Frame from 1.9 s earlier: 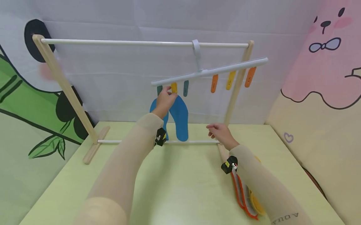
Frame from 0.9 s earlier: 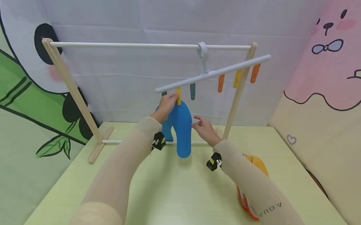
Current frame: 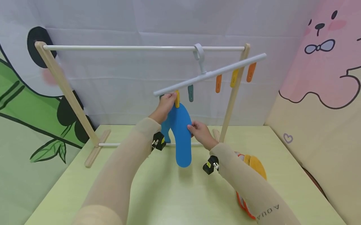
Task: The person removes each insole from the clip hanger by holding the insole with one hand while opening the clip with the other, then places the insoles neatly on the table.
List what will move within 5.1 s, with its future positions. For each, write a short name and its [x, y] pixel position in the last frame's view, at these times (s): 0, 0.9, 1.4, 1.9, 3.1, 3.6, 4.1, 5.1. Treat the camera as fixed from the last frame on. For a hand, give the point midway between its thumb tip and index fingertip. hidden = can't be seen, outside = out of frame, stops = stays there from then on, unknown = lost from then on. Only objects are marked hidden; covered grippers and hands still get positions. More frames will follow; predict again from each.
blue insole: [182, 134] [181, 135] [182, 135] [184, 135] [185, 138] [185, 140] [185, 140] [190, 142]
right hand: [182, 127] [184, 128] [184, 127] [186, 129] [187, 129] [187, 131] [188, 131] [191, 132]

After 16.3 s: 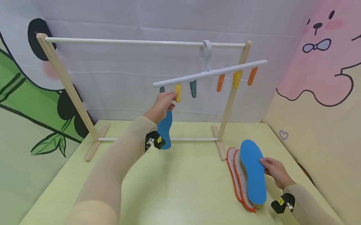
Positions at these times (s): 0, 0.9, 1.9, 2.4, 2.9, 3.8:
blue insole: [254, 172] [259, 174] [261, 176] [262, 178] [262, 179] [261, 181]
left hand: [173, 93] [172, 93] [172, 94] [171, 93] [170, 93] [161, 97]
right hand: [254, 160] [259, 160] [262, 163] [261, 169] [261, 172] [251, 158]

